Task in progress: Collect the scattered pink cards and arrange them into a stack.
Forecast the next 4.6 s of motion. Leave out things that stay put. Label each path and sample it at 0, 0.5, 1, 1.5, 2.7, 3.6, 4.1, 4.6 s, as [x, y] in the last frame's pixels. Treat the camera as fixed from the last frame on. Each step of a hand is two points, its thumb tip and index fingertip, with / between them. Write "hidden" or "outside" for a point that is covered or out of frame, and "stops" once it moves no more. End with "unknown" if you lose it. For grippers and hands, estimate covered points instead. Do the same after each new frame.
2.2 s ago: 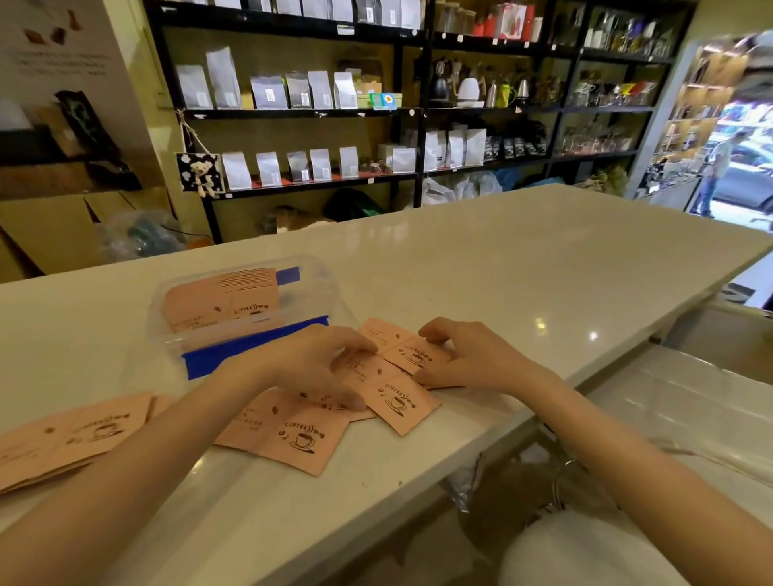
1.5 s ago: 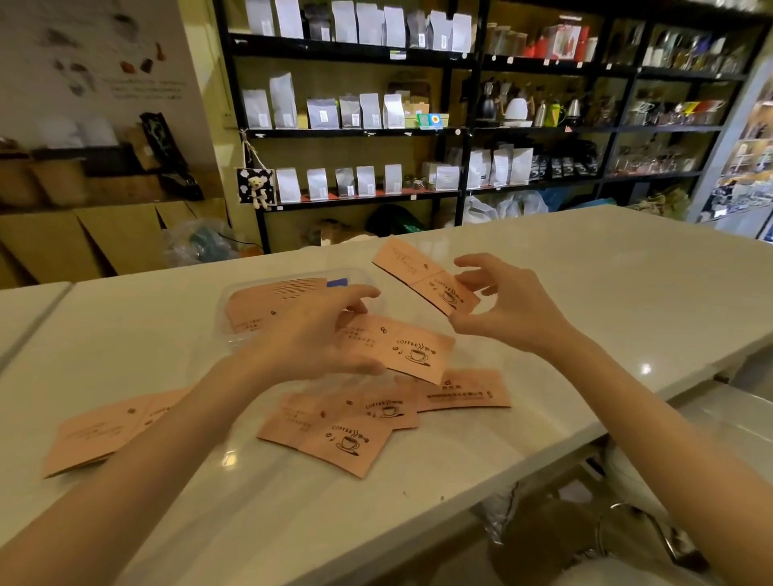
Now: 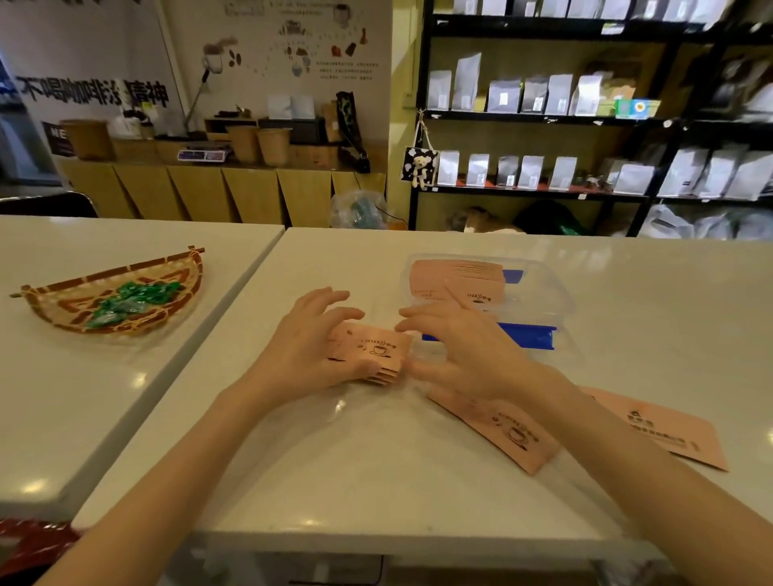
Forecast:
pink printed card: [495, 424] [495, 424] [507, 414] [537, 380] hidden hidden hidden hidden
pink printed card: [656, 426] [656, 426] [645, 423] [671, 352] [350, 333] [364, 347] stops
pink printed card: [533, 411] [533, 411] [533, 411] [533, 411] [533, 411] [533, 411] [518, 403] [499, 343]
left hand: [381, 366]/[368, 311] [531, 459]/[562, 377] [503, 442]/[532, 394] [542, 410]/[566, 336] [346, 369]/[323, 278] [510, 416]/[514, 345] [518, 424]/[513, 366] [500, 364]/[502, 322]
right hand: [396, 360]/[387, 326] [603, 396]/[587, 347] [638, 441]/[621, 392] [659, 373]/[657, 325] [354, 352]/[358, 320] [512, 385]/[500, 348] [554, 427]/[539, 384] [540, 366]/[530, 334]

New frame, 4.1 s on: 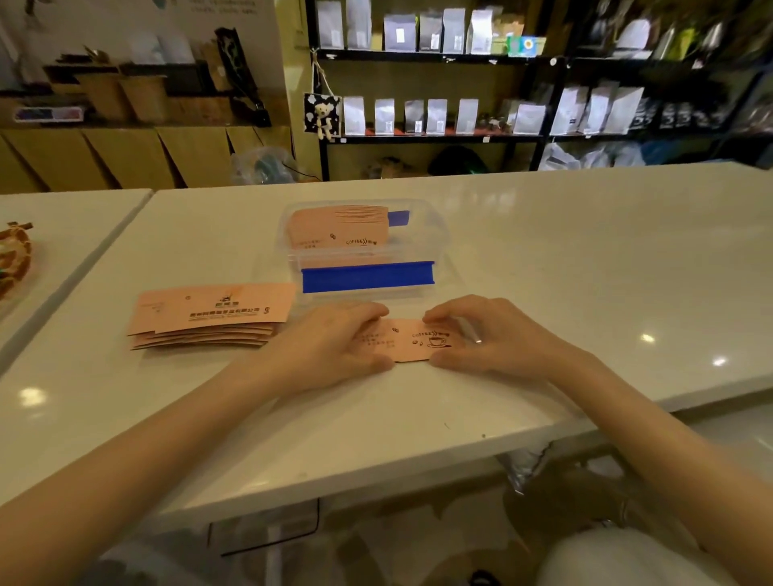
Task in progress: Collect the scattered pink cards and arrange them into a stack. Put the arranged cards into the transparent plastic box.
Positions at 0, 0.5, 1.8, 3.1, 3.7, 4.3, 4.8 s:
pink printed card: [406, 340] [374, 283] [224, 310] hidden hidden hidden hidden
stack of pink cards: [211, 321] [211, 321] [212, 320] [262, 325] [273, 327] stops
left hand: [396, 359]/[393, 305] [364, 303]/[366, 261] [182, 301]/[204, 277] [243, 354]/[237, 293] [245, 373]/[235, 287] [234, 353]/[231, 281] [233, 359]/[239, 306]
right hand: [427, 355]/[417, 318] [401, 299]/[395, 270] [209, 291]/[200, 263] [277, 345]/[285, 285] [295, 354]/[299, 300] [280, 344]/[299, 276] [286, 346]/[295, 291]

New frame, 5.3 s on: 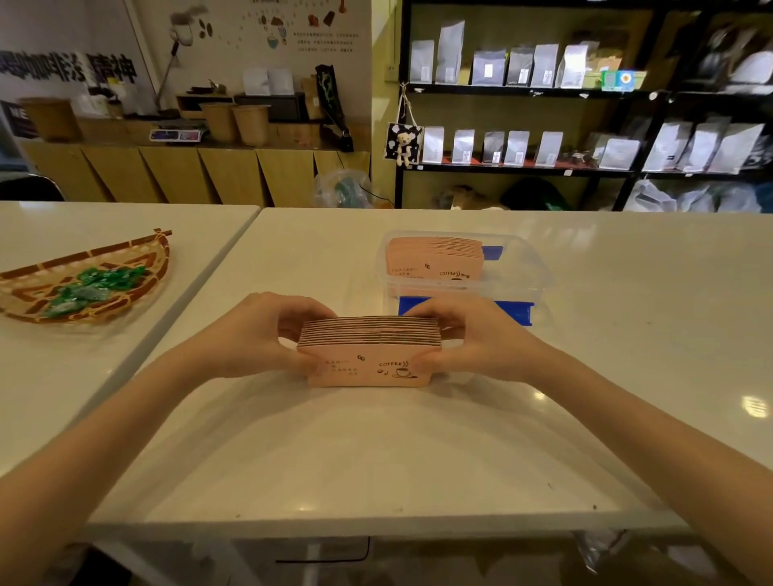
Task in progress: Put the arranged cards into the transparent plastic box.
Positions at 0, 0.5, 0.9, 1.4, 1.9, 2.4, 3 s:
stack of pink cards: [368, 350] [442, 211] [442, 263] [440, 277] stops
left hand: [335, 366]/[345, 326] [404, 221]/[421, 184] [414, 270]/[418, 244] [407, 278]/[411, 255] [400, 272]/[403, 254] [396, 247]/[403, 241] [386, 250]/[390, 248]
right hand: [404, 362]/[395, 321] [477, 218]/[467, 184] [468, 262]/[460, 242] [464, 278]/[455, 252] [462, 275]/[455, 253] [476, 214]/[486, 232] [480, 205]/[461, 249]

